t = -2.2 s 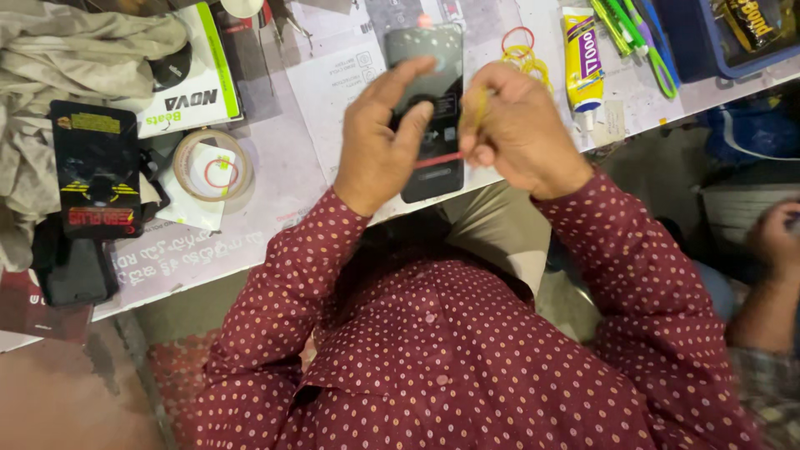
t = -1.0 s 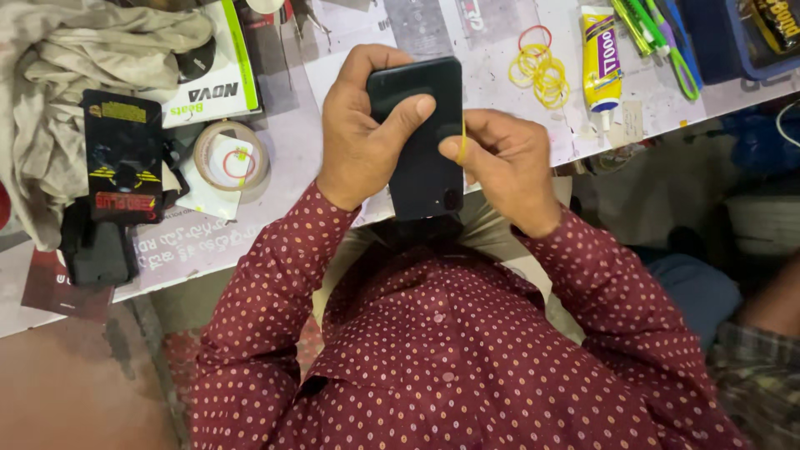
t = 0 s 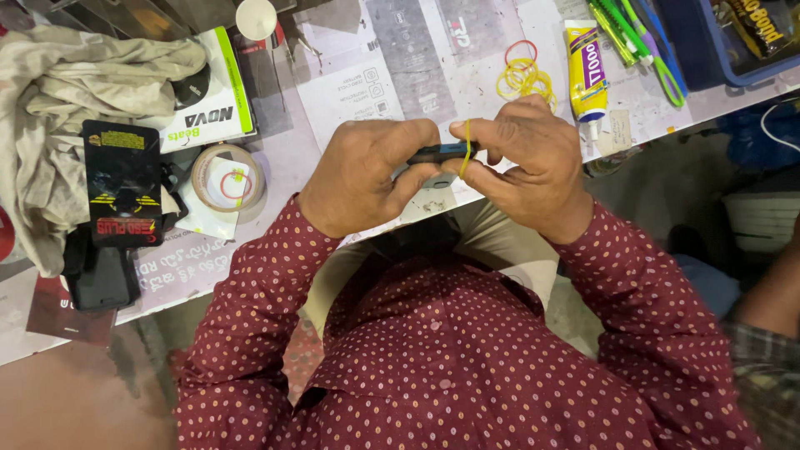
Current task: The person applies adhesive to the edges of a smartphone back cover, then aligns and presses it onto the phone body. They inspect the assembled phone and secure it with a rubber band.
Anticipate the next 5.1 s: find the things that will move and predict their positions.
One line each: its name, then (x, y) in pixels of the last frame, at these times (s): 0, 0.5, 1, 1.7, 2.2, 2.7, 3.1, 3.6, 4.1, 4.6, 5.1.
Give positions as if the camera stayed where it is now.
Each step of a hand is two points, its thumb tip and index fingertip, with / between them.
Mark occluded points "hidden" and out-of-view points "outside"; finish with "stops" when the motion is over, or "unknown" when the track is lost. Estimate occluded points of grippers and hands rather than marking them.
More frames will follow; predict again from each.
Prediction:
dark green smartphone: (432, 165) (426, 161) (377, 163) (397, 160) (406, 192) (398, 183) (409, 171) (418, 164) (415, 166) (405, 155) (406, 179)
yellow rubber band: (468, 149) (484, 138) (455, 132) (466, 150) (428, 152) (431, 158) (477, 153) (446, 155) (442, 163) (421, 142) (432, 145)
left hand: (437, 171)/(432, 138) (429, 168)/(422, 144) (356, 193)/(356, 185) (393, 169)/(392, 159) (408, 166)/(405, 149) (409, 149)/(402, 144) (421, 158)/(422, 144) (419, 180)/(416, 147) (429, 192)/(440, 142) (413, 151)/(400, 108) (420, 146)/(414, 96)
right hand: (451, 165)/(460, 130) (478, 145)/(480, 117) (459, 134)/(460, 126) (468, 145)/(465, 133) (432, 144)/(432, 133) (455, 142)/(442, 142) (458, 157)/(454, 144) (435, 174)/(435, 147) (439, 169)/(434, 148) (442, 175)/(443, 161) (432, 184)/(436, 180)

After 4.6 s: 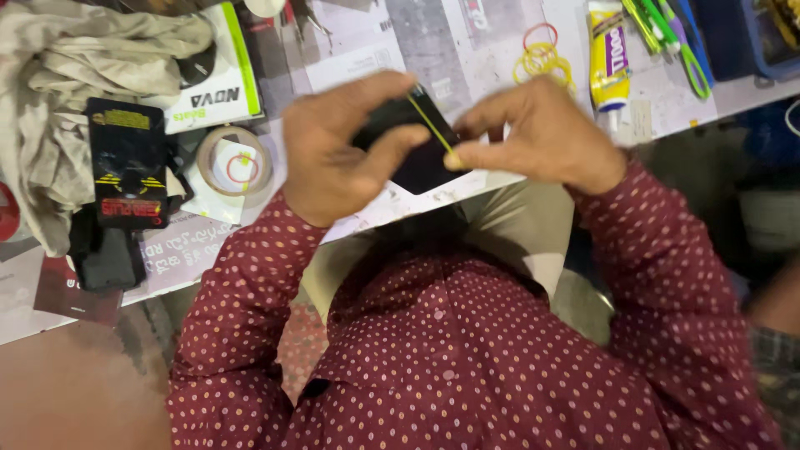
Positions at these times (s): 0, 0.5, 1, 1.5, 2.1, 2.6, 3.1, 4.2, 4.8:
dark green smartphone: (415, 140) (416, 165) (416, 256) (421, 260) (374, 98) (392, 37) outside outside (492, 223)
yellow rubber band: (432, 126) (444, 130) (434, 228) (443, 239) (423, 95) (439, 92) (447, 78) (479, 73) (517, 197)
left hand: (425, 136)/(412, 89) (431, 131)/(427, 77) (429, 233)/(427, 189) (435, 256)/(445, 198) (368, 36)/outside outside outside outside (509, 310)/(540, 322)
right hand: (453, 162)/(454, 147) (443, 171)/(446, 167) (435, 248)/(427, 234) (444, 260)/(433, 242) (463, 197)/(478, 206) (479, 238)/(497, 226) (508, 229)/(514, 213) (687, 189)/(590, 127) (536, 175)/(514, 83)

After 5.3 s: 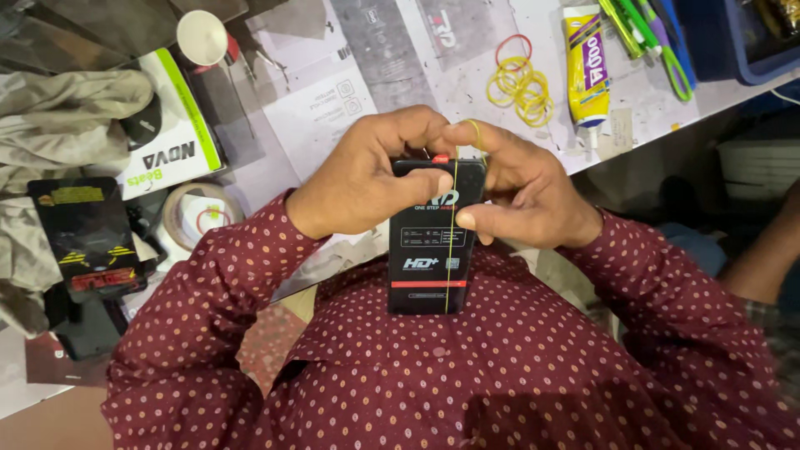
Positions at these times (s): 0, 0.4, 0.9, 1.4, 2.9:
dark green smartphone: (432, 235) (435, 238) (419, 223) (378, 155) (366, 116)
yellow rubber band: (452, 217) (457, 224) (444, 213) (403, 133) (392, 100)
left hand: (442, 184)/(445, 167) (439, 191)/(457, 167) (438, 183)/(438, 148) (361, 100)/(345, 65) (331, 60)/(300, 24)
right hand: (469, 220)/(451, 128) (471, 229)/(448, 156) (458, 240)/(422, 193) (450, 224)/(474, 170) (462, 193)/(522, 192)

